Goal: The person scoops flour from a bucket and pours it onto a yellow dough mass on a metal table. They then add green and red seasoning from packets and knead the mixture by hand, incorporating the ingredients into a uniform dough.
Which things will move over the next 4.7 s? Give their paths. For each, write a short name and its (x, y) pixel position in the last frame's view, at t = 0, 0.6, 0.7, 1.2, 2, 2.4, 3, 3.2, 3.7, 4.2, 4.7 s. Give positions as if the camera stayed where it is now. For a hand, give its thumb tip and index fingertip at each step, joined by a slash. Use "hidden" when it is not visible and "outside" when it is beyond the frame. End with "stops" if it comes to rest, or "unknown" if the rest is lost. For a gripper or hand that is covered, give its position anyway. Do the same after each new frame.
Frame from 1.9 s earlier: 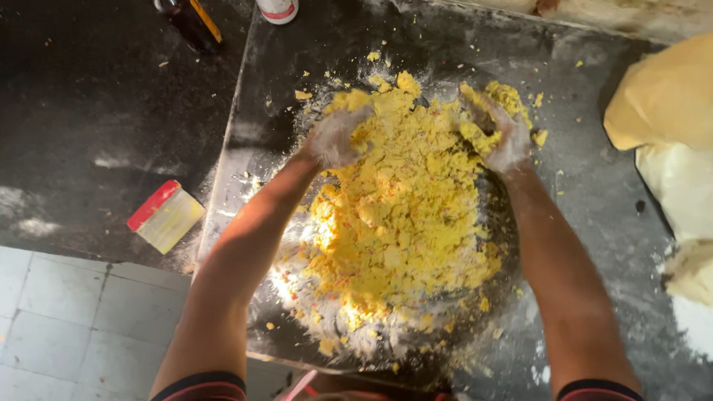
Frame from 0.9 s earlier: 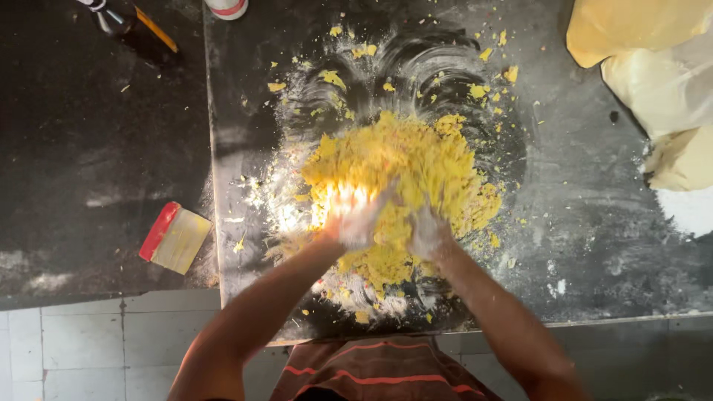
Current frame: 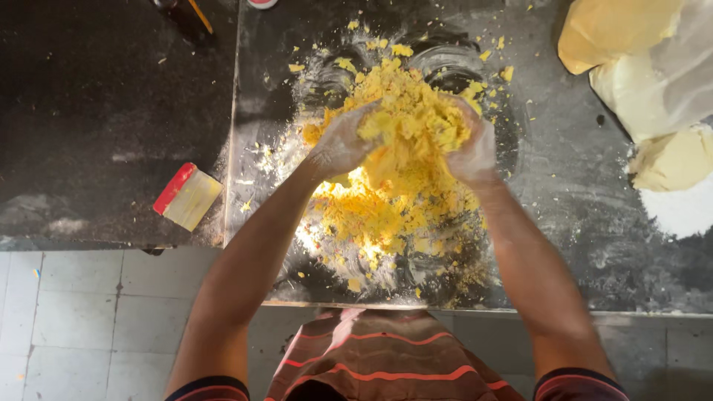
yellow dough mass: (396, 156) (392, 157) (389, 164) (401, 179) (393, 153) (398, 160) (391, 161) (391, 150) (388, 163) (377, 170) (382, 163)
left hand: (385, 141)/(381, 103) (363, 101)/(352, 68) (369, 89)/(363, 64) (374, 227)/(375, 174) (392, 125)/(380, 82) (393, 129)/(408, 92) (376, 134)/(377, 97) (372, 131)/(383, 105) (337, 131)/(324, 101) (378, 192)/(369, 136) (392, 165)/(386, 130)
right hand: (419, 135)/(425, 109) (420, 105)/(426, 65) (397, 110)/(401, 68) (368, 232)/(390, 179) (427, 130)/(443, 100) (434, 132)/(441, 118) (403, 174)/(424, 126) (411, 167)/(416, 135) (447, 154)/(470, 121) (377, 188)/(384, 153) (394, 181)/(395, 143)

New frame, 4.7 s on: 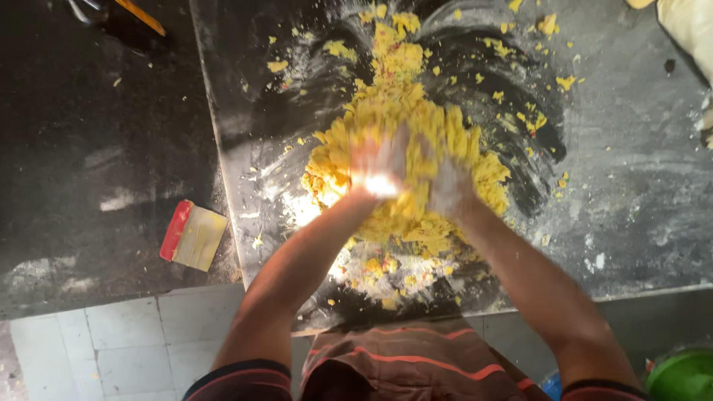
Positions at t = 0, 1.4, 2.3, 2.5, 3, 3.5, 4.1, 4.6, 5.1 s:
yellow dough mass: (403, 165) (398, 154) (396, 160) (396, 160) (396, 160) (396, 160) (396, 160) (396, 160) (416, 171)
handful of white flour: hidden hidden hidden hidden hidden outside outside outside (475, 108)
left hand: (416, 166)/(403, 125) (362, 221)/(356, 194) (646, 225)/(658, 234) outside outside outside outside (568, 150)/(556, 139) (376, 170)/(366, 126)
right hand: (423, 193)/(419, 150) (443, 212)/(440, 186) outside outside outside outside outside (699, 139)/(693, 105) (531, 77)/(545, 50)

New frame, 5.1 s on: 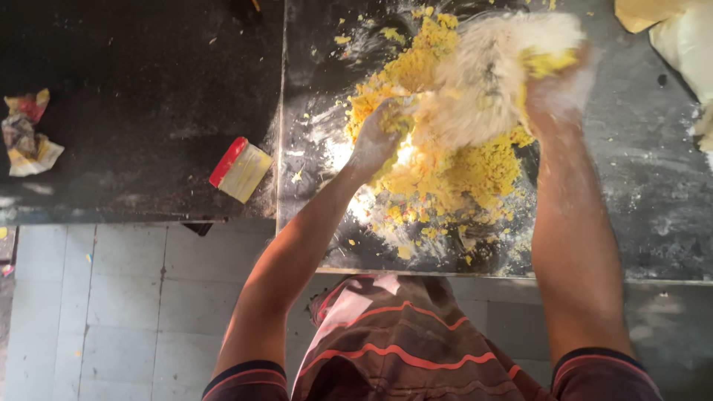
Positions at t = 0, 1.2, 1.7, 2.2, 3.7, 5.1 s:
yellow dough mass: (437, 134) (440, 139) (430, 150) (435, 137) stops
handful of white flour: (490, 76) (441, 161) hidden hidden hidden hidden
left hand: (404, 127)/(399, 95) (420, 100)/(422, 76) (410, 188)/(424, 145) (414, 105)/(420, 73) (436, 166)/(423, 108) (426, 106)/(430, 91)
right hand: (534, 47)/(546, 30) (440, 114)/(446, 75) (431, 194)/(440, 161) (449, 116)/(471, 80) (416, 190)/(414, 148) (464, 128)/(460, 116)

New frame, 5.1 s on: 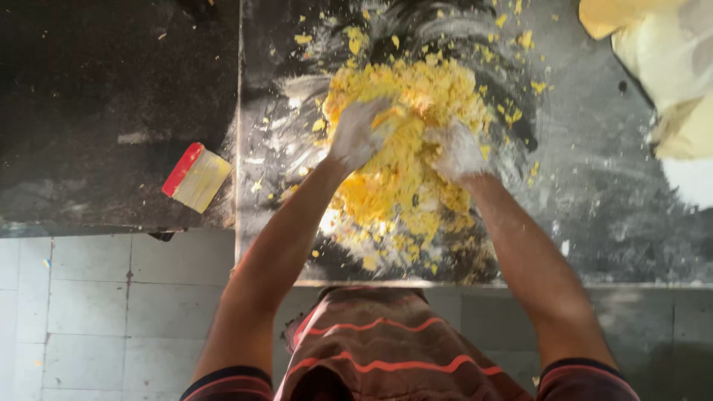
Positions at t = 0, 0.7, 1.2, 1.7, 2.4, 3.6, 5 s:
yellow dough mass: (403, 145) (395, 164) (404, 183) (403, 151) (403, 140) (396, 154) (402, 108)
left hand: (391, 114)/(395, 98) (369, 108)/(374, 89) (403, 234)/(398, 185) (407, 96)/(396, 70) (343, 170)/(319, 135) (408, 117)/(390, 90) (410, 135)/(397, 98)
right hand: (430, 137)/(426, 124) (403, 115)/(407, 83) (389, 234)/(394, 210) (440, 122)/(453, 83) (501, 156)/(486, 146) (413, 119)/(416, 87) (424, 154)/(446, 105)

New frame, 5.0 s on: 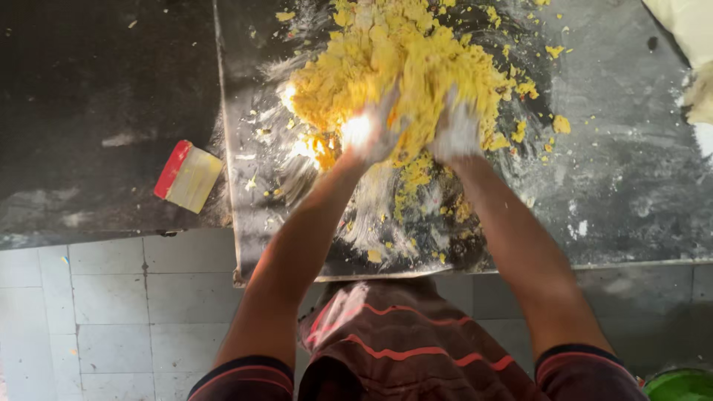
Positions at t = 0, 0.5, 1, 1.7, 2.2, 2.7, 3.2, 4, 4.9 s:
yellow dough mass: (401, 91) (400, 86) (401, 99) (408, 133) (405, 130) (412, 140) (405, 85) (403, 110) (389, 148)
left hand: (411, 121)/(395, 81) (384, 143)/(385, 113) (351, 49)/(338, 17) (424, 167)/(404, 127) (420, 59)/(394, 32) (420, 205)/(417, 169) (427, 30)/outside (334, 70)/(317, 49) (396, 33)/(365, 4)
right hand: (428, 141)/(450, 84) (437, 101)/(441, 79) (453, 63)/(472, 8) (417, 174)/(416, 127) (425, 90)/(428, 47) (422, 221)/(422, 175) (465, 59)/(456, 11) (501, 86)/(495, 61) (415, 84)/(414, 47)

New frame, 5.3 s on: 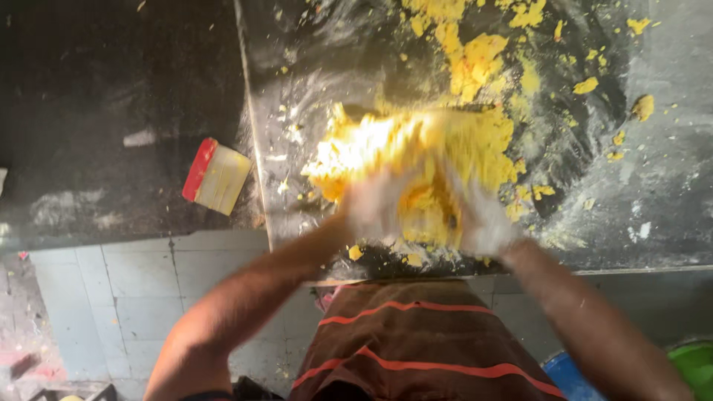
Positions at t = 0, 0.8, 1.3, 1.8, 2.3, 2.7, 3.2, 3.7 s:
yellow dough mass: (418, 167) (430, 134) (428, 147) (428, 177) (431, 127) (433, 156) (419, 169) (443, 161)
left hand: (429, 218)/(431, 155) (447, 139)/(439, 88) (355, 112)/(330, 80) (449, 238)/(445, 189) (469, 19)/outside (421, 141)/(404, 99) (389, 124)/(400, 98) (423, 121)/(469, 123)
right hand: (440, 222)/(445, 170) (443, 163)/(465, 93) (495, 109)/(527, 60) (415, 245)/(411, 210) (467, 58)/(470, 30) (477, 154)/(465, 125) (418, 182)/(432, 135) (462, 209)/(459, 174)

